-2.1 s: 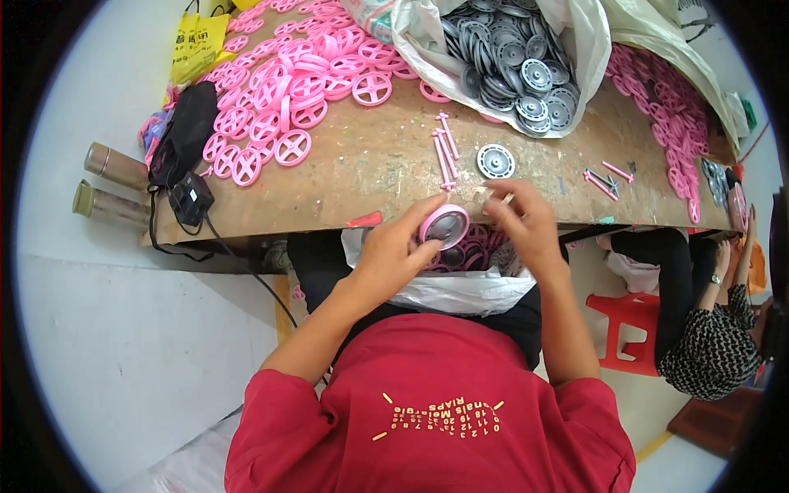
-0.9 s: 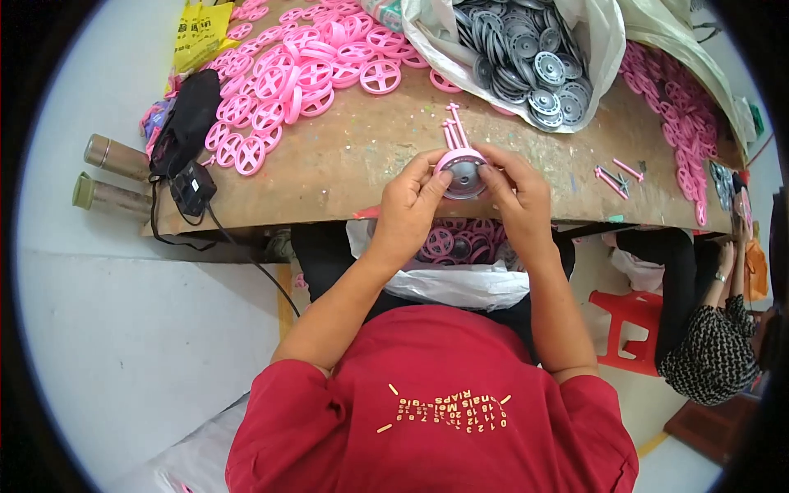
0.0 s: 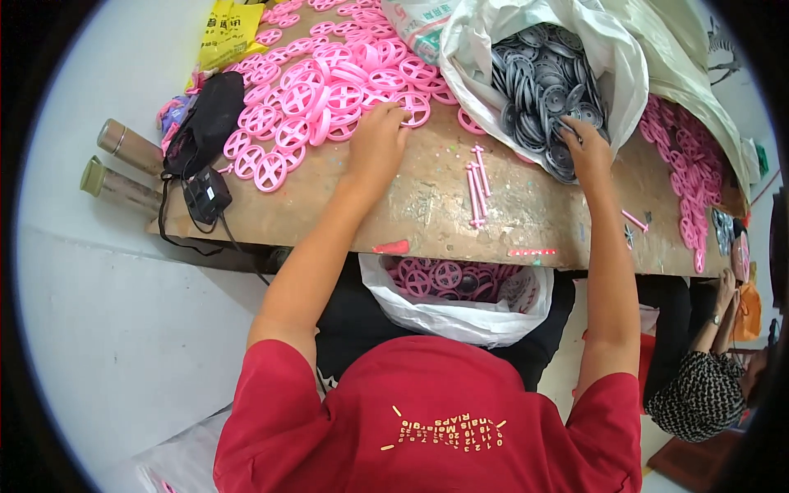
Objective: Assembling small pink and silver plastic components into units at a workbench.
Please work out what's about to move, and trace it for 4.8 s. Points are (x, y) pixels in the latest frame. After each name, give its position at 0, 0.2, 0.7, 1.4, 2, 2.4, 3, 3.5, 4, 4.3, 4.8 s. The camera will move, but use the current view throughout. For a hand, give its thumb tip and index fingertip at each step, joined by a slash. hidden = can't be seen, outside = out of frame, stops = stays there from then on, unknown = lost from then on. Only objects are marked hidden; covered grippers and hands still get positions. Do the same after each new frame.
pink spoked wheel: (411, 110) (406, 112) (493, 197) (446, 268) hidden hidden hidden hidden hidden hidden hidden
silver hubcap disc: hidden (564, 145) (493, 197) (441, 272) hidden hidden hidden hidden hidden hidden hidden
pink spoked wheel: hidden hidden hidden hidden (406, 155) (459, 173) (453, 180) (489, 221) (461, 259) (430, 281) hidden
silver hubcap disc: hidden hidden hidden hidden hidden (564, 165) (529, 196) (496, 227) (466, 266) (438, 278) (438, 278)
pink spoked wheel: hidden hidden hidden hidden hidden hidden (391, 173) (391, 173) (391, 173) (391, 170) (457, 185)
silver hubcap disc: hidden hidden hidden hidden (554, 158) (538, 187) (538, 187) (538, 187) (538, 187) (533, 186) (512, 197)
left hand: (405, 131)/(406, 115) (402, 127)/(401, 115) (477, 189)/(480, 175) (425, 219)/(421, 194) (415, 117)/(396, 93) (434, 173)/(436, 147) (454, 186)/(453, 154) (478, 215)/(481, 198) (458, 241)/(458, 221) (380, 186)/(375, 175) (452, 211)/(445, 201)
right hand: (563, 131)/(566, 119) (571, 149)/(571, 136) (513, 197)/(516, 172) (557, 171)/(567, 153) (557, 165)/(567, 141) (565, 172)/(576, 153) (536, 202)/(545, 179) (512, 219)/(508, 201) (530, 212)/(530, 196) (528, 197)/(536, 177) (535, 195)/(530, 190)

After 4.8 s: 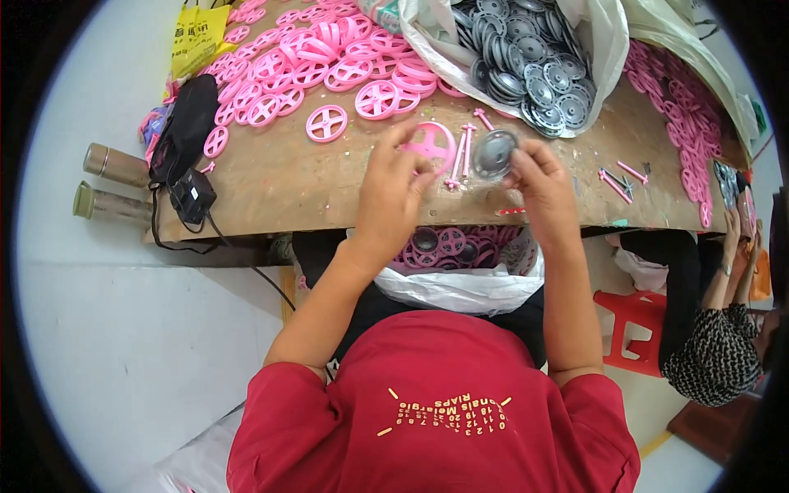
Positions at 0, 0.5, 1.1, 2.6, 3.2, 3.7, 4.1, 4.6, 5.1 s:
pink spoked wheel: (429, 148) (483, 174) (470, 197) hidden hidden hidden hidden hidden hidden
silver hubcap disc: (494, 155) (484, 175) (469, 196) hidden hidden hidden hidden hidden hidden
pink spoked wheel: (377, 100) (377, 100) (377, 100) (463, 164) (459, 201) (420, 207) (419, 170) (439, 252) hidden
silver hubcap disc: hidden hidden hidden (464, 166) (459, 202) (421, 207) (419, 170) (439, 252) hidden
left hand: (431, 176)/(422, 166) (463, 182)/(459, 151) (449, 195)/(453, 172) (453, 163)/(455, 145) (450, 192)/(456, 175) (411, 204)/(415, 189) (409, 189)/(401, 158) (347, 155)/(341, 138) (336, 136)/(328, 128)
right hand: (519, 151)/(513, 147) (504, 171)/(506, 164) (491, 188)/(485, 172) (487, 164)/(484, 139) (479, 187)/(473, 186) (548, 134)/(558, 115) (542, 137)/(554, 118) (562, 132)/(565, 122) (581, 139)/(579, 129)

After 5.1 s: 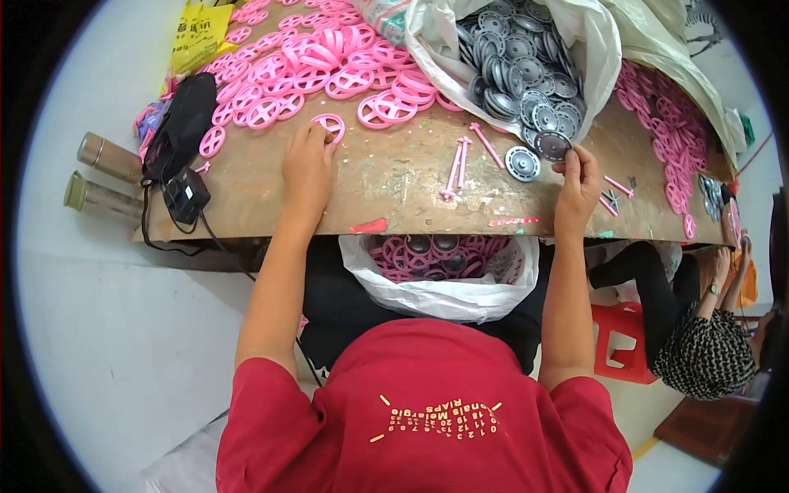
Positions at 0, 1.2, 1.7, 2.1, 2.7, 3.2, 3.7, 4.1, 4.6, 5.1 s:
pink spoked wheel: (325, 129) (468, 216) hidden hidden hidden hidden hidden hidden hidden hidden
silver hubcap disc: (552, 147) (464, 217) hidden hidden hidden hidden hidden hidden hidden hidden
pink spoked wheel: hidden hidden (390, 111) (391, 115) (451, 163) (464, 190) (435, 218) stops
silver hubcap disc: (523, 163) (523, 163) (518, 156) (518, 156) (472, 164) (466, 191) (436, 221) stops
pink spoked wheel: hidden hidden hidden hidden (378, 113) (378, 113) (378, 113) (375, 116) (388, 161) (457, 176)
silver hubcap disc: hidden hidden hidden hidden hidden hidden hidden (540, 135) (469, 158) (455, 181)
left hand: (333, 144)/(325, 136) (450, 223)/(454, 195) (397, 130)/(392, 113) (399, 123)/(388, 97) (448, 167)/(441, 146) (460, 188)/(460, 168) (415, 229)/(417, 186) (376, 133)/(365, 123) (385, 155)/(373, 130) (445, 164)/(447, 148)
right hand: (569, 153)/(567, 144) (478, 202)/(476, 202) (522, 176)/(529, 161) (516, 171)/(527, 161) (495, 174)/(496, 153) (484, 181)/(481, 171) (540, 143)/(546, 126) (551, 136)/(555, 125) (491, 160)/(487, 143) (476, 175)/(474, 156)

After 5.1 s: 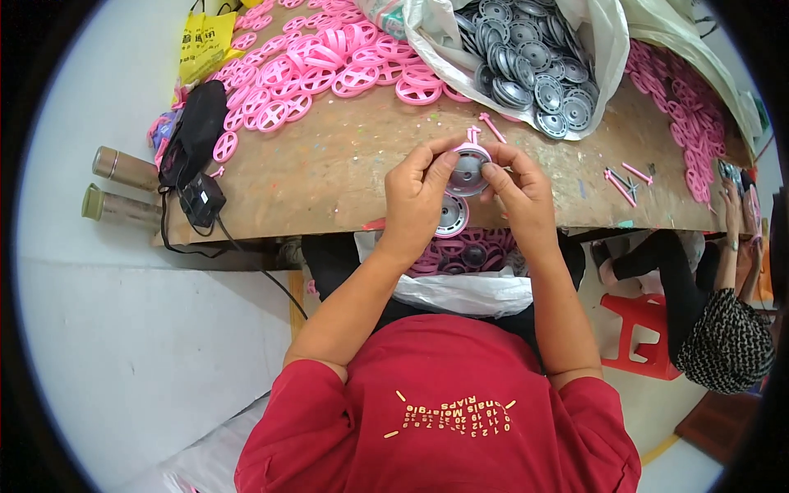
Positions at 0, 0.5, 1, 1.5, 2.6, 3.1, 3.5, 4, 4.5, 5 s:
pink spoked wheel: (448, 214) (448, 214) (450, 255) hidden hidden hidden hidden hidden hidden hidden
silver hubcap disc: (448, 214) (448, 214) (450, 256) hidden hidden hidden hidden hidden hidden hidden
pink spoked wheel: (467, 168) (466, 177) (444, 230) hidden hidden hidden hidden hidden hidden hidden
silver hubcap disc: (467, 173) (466, 179) (445, 234) hidden hidden hidden hidden hidden hidden hidden
pink spoked wheel: hidden hidden hidden hidden (424, 96) (429, 99) (477, 144) (485, 192) hidden hidden
silver hubcap disc: hidden hidden hidden hidden hidden (542, 134) (511, 137) (486, 195) hidden hidden
pink spoked wheel: hidden hidden hidden hidden hidden hidden (430, 106) (430, 106) (430, 106) (450, 123)
silver hubcap disc: hidden hidden hidden hidden hidden (486, 141) (486, 141) (486, 141) (491, 141) (500, 127)
left hand: (455, 155)/(457, 139) (459, 187)/(452, 149) (424, 246)/(441, 222) (441, 273)/(441, 252) (426, 96)/(420, 84) (415, 98)/(412, 84) (471, 149)/(468, 128) (475, 187)/(477, 169) (431, 142)/(417, 120) (443, 127)/(433, 106)
right hand: (488, 166)/(486, 146) (481, 183)/(479, 164) (469, 252)/(466, 235) (479, 305)/(481, 297) (510, 127)/(516, 92) (546, 138)/(549, 121) (524, 151)/(529, 118) (503, 185)/(497, 169) (497, 146)/(508, 119) (514, 132)/(513, 118)

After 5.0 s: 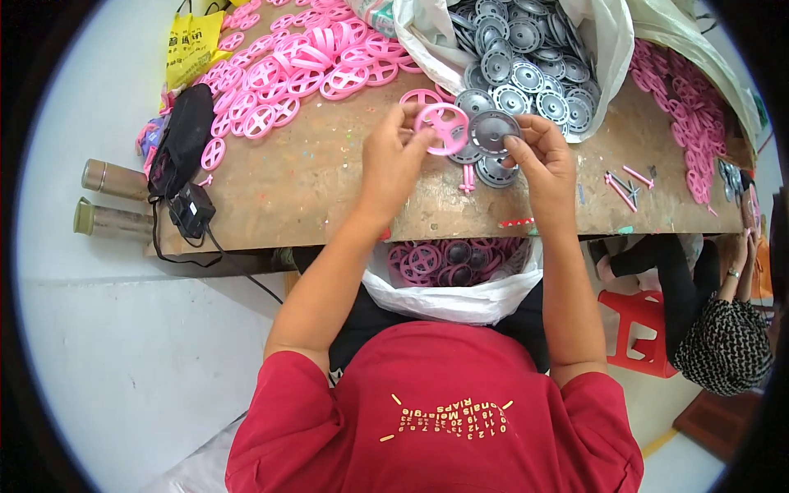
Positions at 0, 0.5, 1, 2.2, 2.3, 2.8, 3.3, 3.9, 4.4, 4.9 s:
pink spoked wheel: (441, 128) (474, 181) (472, 209) hidden hidden hidden hidden hidden hidden hidden
silver hubcap disc: (494, 132) (474, 183) (471, 209) hidden hidden hidden hidden hidden hidden hidden
pink spoked wheel: (420, 104) (420, 104) (420, 104) (464, 173) (470, 181) (481, 199) (423, 272) hidden hidden hidden
silver hubcap disc: (475, 105) (475, 105) (475, 105) (465, 174) (470, 180) (480, 199) (423, 273) hidden hidden hidden
pink spoked wheel: hidden hidden hidden hidden hidden hidden hidden (368, 98) (461, 165) (478, 202)
silver hubcap disc: hidden hidden (497, 164) (497, 164) (497, 164) (497, 164) (498, 165) (506, 159) (485, 170) (478, 207)
left hand: (434, 132)/(424, 110) (458, 176)/(462, 159) (463, 220)/(456, 181) (449, 167)/(452, 147) (452, 176)/(454, 155) (468, 209)/(466, 177) (394, 196)/(391, 169) (376, 111)/(364, 90) (455, 154)/(458, 146) (471, 192)/(475, 173)
right hand: (509, 138)/(508, 122) (490, 173)/(483, 157) (488, 211)/(487, 184) (487, 163)/(479, 148) (489, 171)/(481, 159) (500, 203)/(495, 183) (508, 167)/(518, 143) (507, 164)/(520, 140) (498, 174)/(506, 155) (494, 202)/(489, 187)

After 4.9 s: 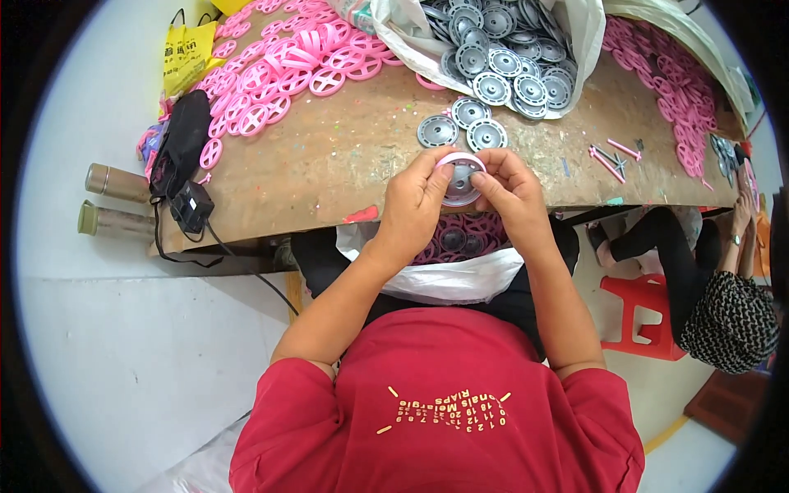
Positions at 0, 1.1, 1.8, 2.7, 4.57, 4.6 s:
pink spoked wheel: hidden (324, 84) (420, 143) (453, 184) hidden hidden
silver hubcap disc: (486, 137) (490, 126) (448, 144) (454, 187) hidden hidden
silver hubcap disc: (436, 132) (436, 132) (436, 132) (436, 132) (481, 128) (482, 130)
left hand: (451, 167)/(455, 150) (335, 95)/(325, 86) (412, 133)/(418, 127) (447, 173)/(452, 158) (386, 138)/(373, 111) (391, 138)/(377, 111)
right hand: (476, 176)/(470, 163) (497, 137)/(500, 123) (467, 150)/(469, 127) (471, 181)/(465, 173) (477, 136)/(481, 101) (479, 135)/(485, 100)

